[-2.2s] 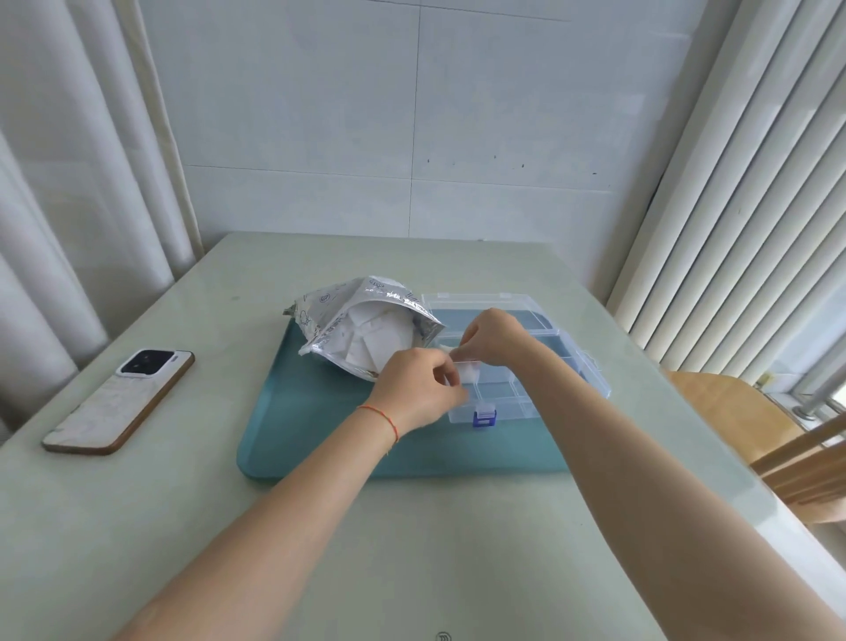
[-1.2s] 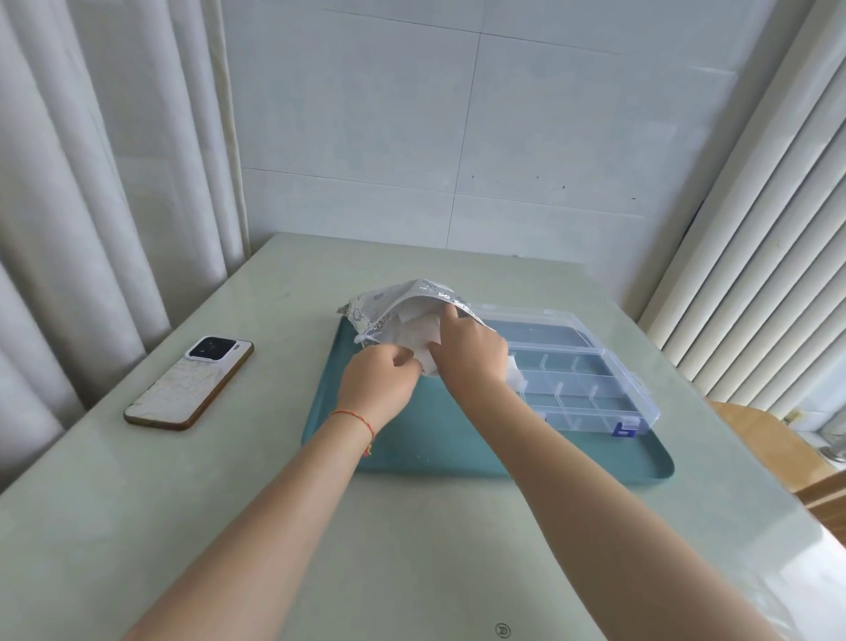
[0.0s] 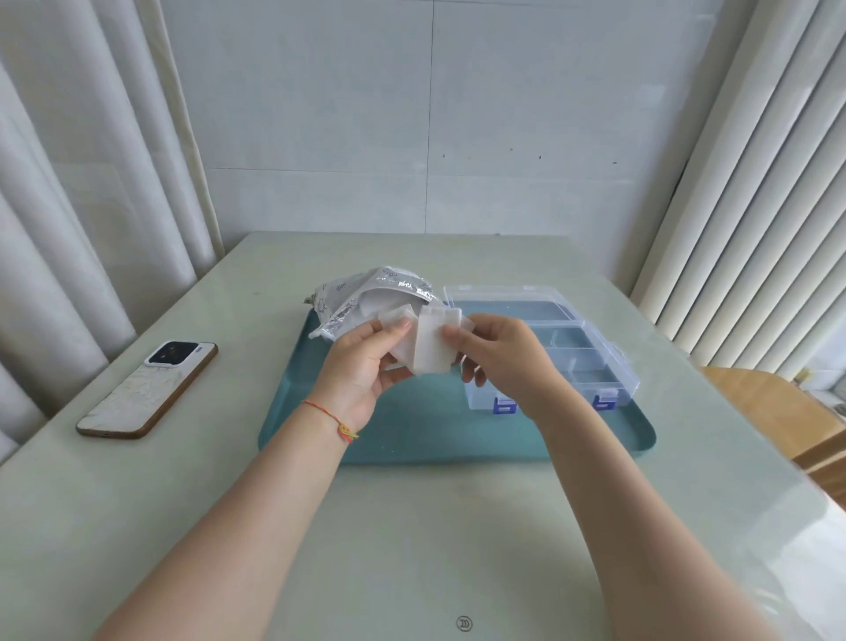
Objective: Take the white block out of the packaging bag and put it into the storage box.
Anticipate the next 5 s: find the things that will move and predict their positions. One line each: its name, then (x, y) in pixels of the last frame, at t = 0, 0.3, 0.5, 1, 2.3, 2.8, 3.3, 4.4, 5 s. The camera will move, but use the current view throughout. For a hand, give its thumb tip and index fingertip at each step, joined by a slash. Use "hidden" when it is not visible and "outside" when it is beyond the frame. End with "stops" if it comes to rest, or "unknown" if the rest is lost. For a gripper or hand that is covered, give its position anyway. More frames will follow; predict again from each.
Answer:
stack of white square pads: (426, 338) (423, 348) (410, 370) (406, 376) (397, 381) (408, 396) (406, 396) (412, 367) (489, 319)
left hand: (409, 322)/(415, 324) (397, 335)/(411, 332) (395, 317)/(448, 340) (426, 347)/(443, 347) (421, 336)/(416, 349) (444, 378)/(446, 372) (444, 368)/(445, 358) (449, 375)/(458, 360) (459, 357)/(453, 371)
right hand: (447, 331)/(452, 353) (447, 330)/(454, 342) (422, 352)/(432, 367) (438, 334)/(440, 351) (396, 376)/(427, 356) (390, 436)/(394, 331) (387, 434)/(386, 305) (436, 354)/(419, 348) (500, 312)/(512, 303)

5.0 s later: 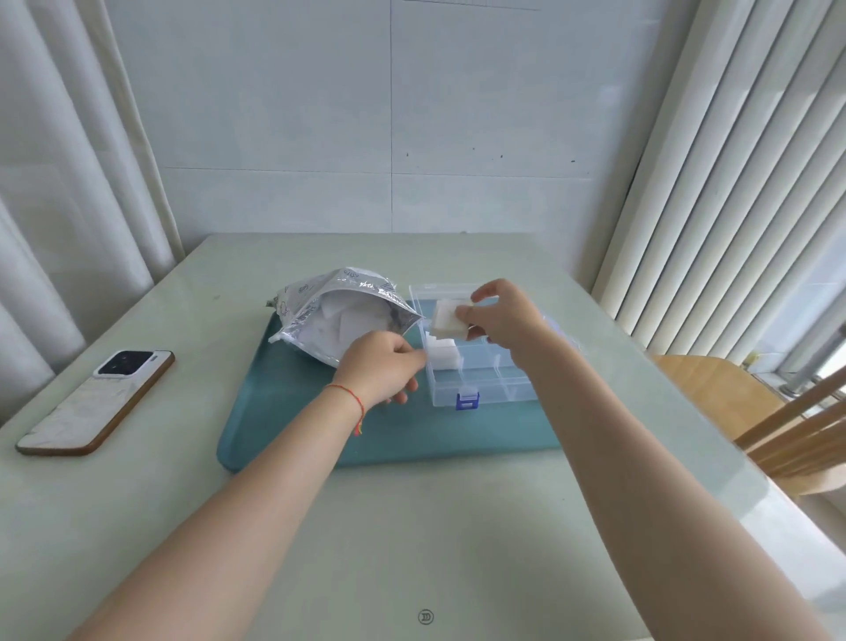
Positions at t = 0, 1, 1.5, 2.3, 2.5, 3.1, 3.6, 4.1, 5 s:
stack of white square pads: (451, 316) (450, 350) (443, 344) stops
stack of white square pads: hidden hidden hidden hidden hidden (354, 328) (363, 345) (363, 354) (379, 372)
left hand: (422, 355)/(417, 369) (434, 348)/(428, 339) (406, 327)/(403, 343) (321, 354)/(321, 370) (324, 351)/(336, 340) (333, 360)/(347, 354) (334, 358)/(345, 343) (345, 333)/(350, 344) (367, 372)/(384, 372)
right hand: (462, 309)/(473, 300) (442, 339)/(437, 331) (433, 306)/(434, 315) (347, 328)/(359, 338) (350, 324)/(369, 337) (363, 317)/(367, 316) (374, 330)/(376, 334) (384, 350)/(368, 329) (397, 348)/(378, 313)

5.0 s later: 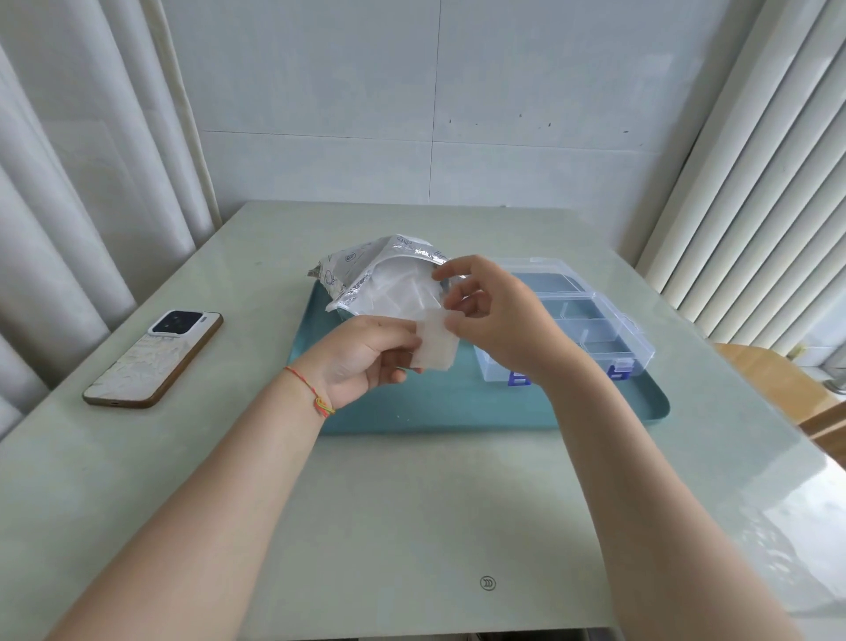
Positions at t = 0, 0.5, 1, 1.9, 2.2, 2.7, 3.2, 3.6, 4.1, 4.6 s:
stack of white square pads: (434, 341) (433, 341) (433, 342) (406, 353) (402, 357) (405, 354) (445, 311) (538, 273) (492, 311) (497, 325)
left hand: (420, 342)/(437, 341) (421, 333)/(439, 334) (423, 326)/(440, 331) (439, 331)/(445, 328) (436, 337)/(433, 330) (434, 341)/(430, 329) (488, 348)/(489, 327) (474, 315)/(480, 311) (484, 320)/(484, 295) (481, 316)/(478, 315)
right hand: (453, 317)/(436, 280) (446, 319)/(439, 287) (443, 321)/(436, 292) (389, 385)/(398, 307) (387, 387)/(385, 316) (392, 378)/(376, 311) (453, 311)/(453, 308) (558, 267)/(550, 268) (503, 298)/(503, 295) (499, 307)/(488, 312)

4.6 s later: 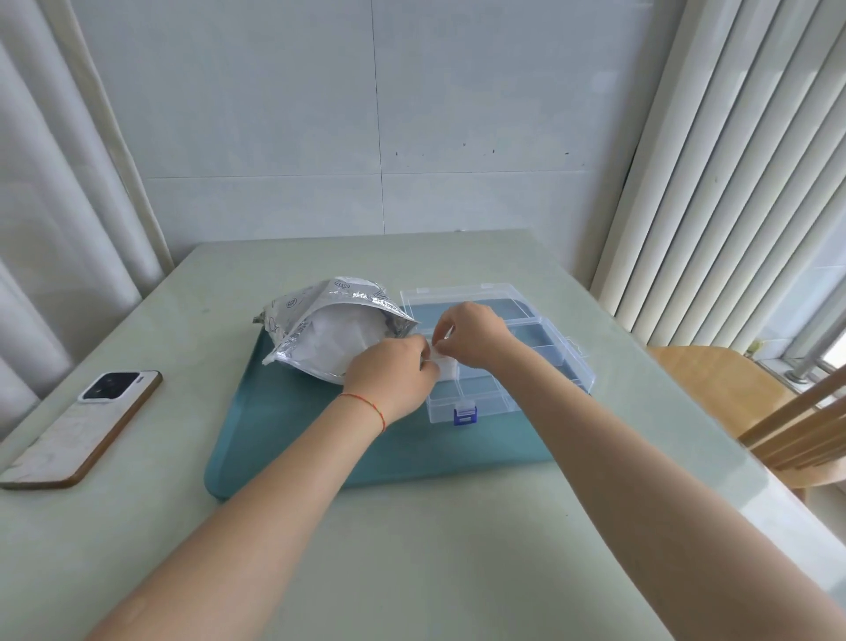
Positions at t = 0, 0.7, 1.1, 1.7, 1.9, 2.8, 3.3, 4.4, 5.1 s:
silver foil packaging bag: (332, 326) (323, 324) (311, 329) (312, 325) (312, 325) (319, 321) stops
stack of white square pads: hidden hidden hidden (345, 346) (351, 351) (366, 352) (363, 352) (336, 373) (363, 356)
left hand: (424, 355)/(423, 352) (325, 373)/(336, 371) (316, 382)/(328, 362) (321, 376)/(329, 340) (333, 376)/(347, 332) (346, 375)/(367, 342) (345, 378)/(352, 338) (313, 381)/(311, 373) (321, 378)/(323, 359)
right hand: (445, 341)/(435, 346) (373, 346)/(367, 343) (345, 343)/(366, 348) (379, 347)/(378, 346) (377, 349)/(379, 357) (386, 358)/(377, 336) (384, 352)/(379, 354) (376, 346)/(377, 359) (398, 341)/(401, 338)

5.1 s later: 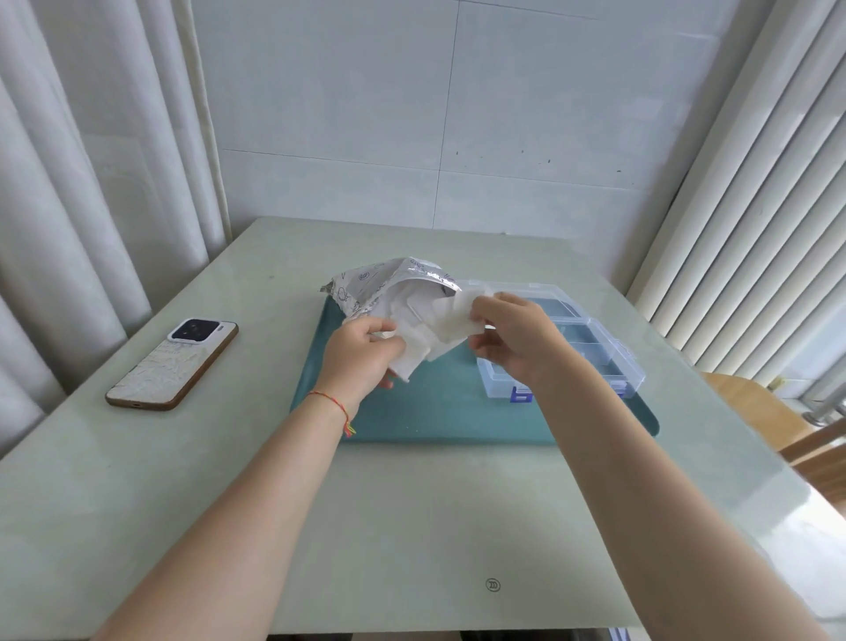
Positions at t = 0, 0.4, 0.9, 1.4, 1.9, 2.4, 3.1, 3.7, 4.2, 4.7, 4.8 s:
stack of white square pads: (436, 328) (449, 329) (431, 350) (429, 350) (433, 366) (432, 363) (427, 367) (427, 369) (474, 319) (539, 302) (535, 312)
left hand: (394, 344)/(397, 328) (425, 315)/(444, 314) (439, 316)/(456, 328) (434, 296)/(464, 323) (462, 356)/(468, 346) (460, 356)/(455, 349) (457, 346)/(457, 336) (459, 347)/(450, 339) (509, 361)/(517, 336) (501, 323)/(510, 310) (499, 324)/(508, 316)
right hand: (471, 318)/(476, 315) (459, 316)/(465, 314) (443, 322)/(452, 334) (435, 334)/(443, 343) (415, 400)/(423, 319) (412, 398)/(414, 299) (417, 389)/(407, 295) (416, 395)/(409, 302) (475, 321)/(465, 311) (552, 308)/(545, 307) (549, 316)/(539, 312)

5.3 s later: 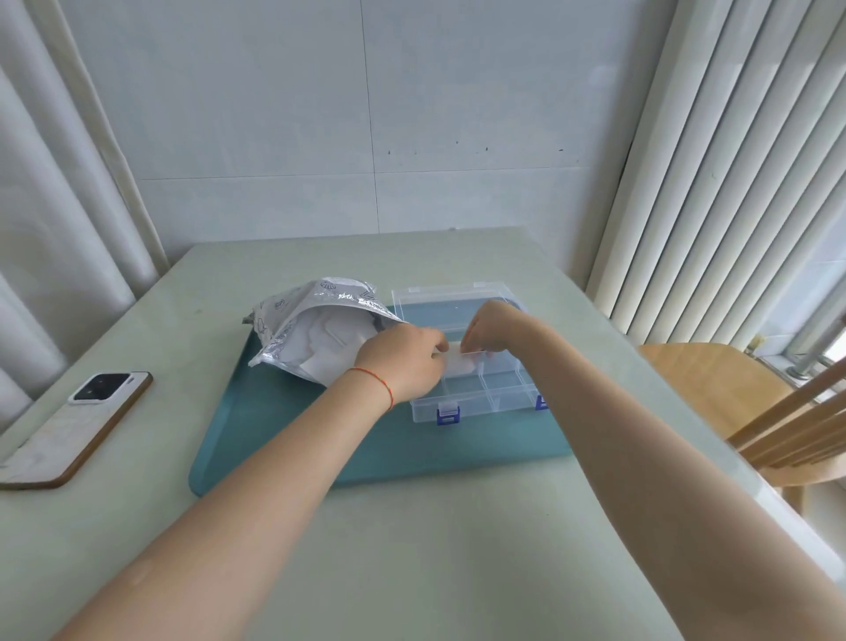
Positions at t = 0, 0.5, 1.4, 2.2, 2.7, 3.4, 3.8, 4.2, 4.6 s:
silver foil packaging bag: (320, 329) (311, 321) (294, 331) stops
stack of white square pads: hidden hidden (337, 355) (367, 303) (373, 315) (368, 351) (366, 331) (359, 351) (370, 380)
left hand: (432, 348)/(445, 343) (374, 337)/(372, 359) (316, 374)/(330, 374) (361, 328)/(358, 343) (344, 354)/(343, 341) (350, 359)/(365, 352) (337, 364)/(352, 345) (340, 347)/(355, 343) (354, 350)/(375, 364)
right hand: (465, 345)/(469, 352) (394, 325)/(404, 337) (353, 319)/(361, 324) (386, 307)/(391, 308) (395, 314)/(394, 315) (388, 345)/(392, 344) (391, 335)/(401, 327) (373, 356)/(390, 358) (375, 360)/(384, 360)

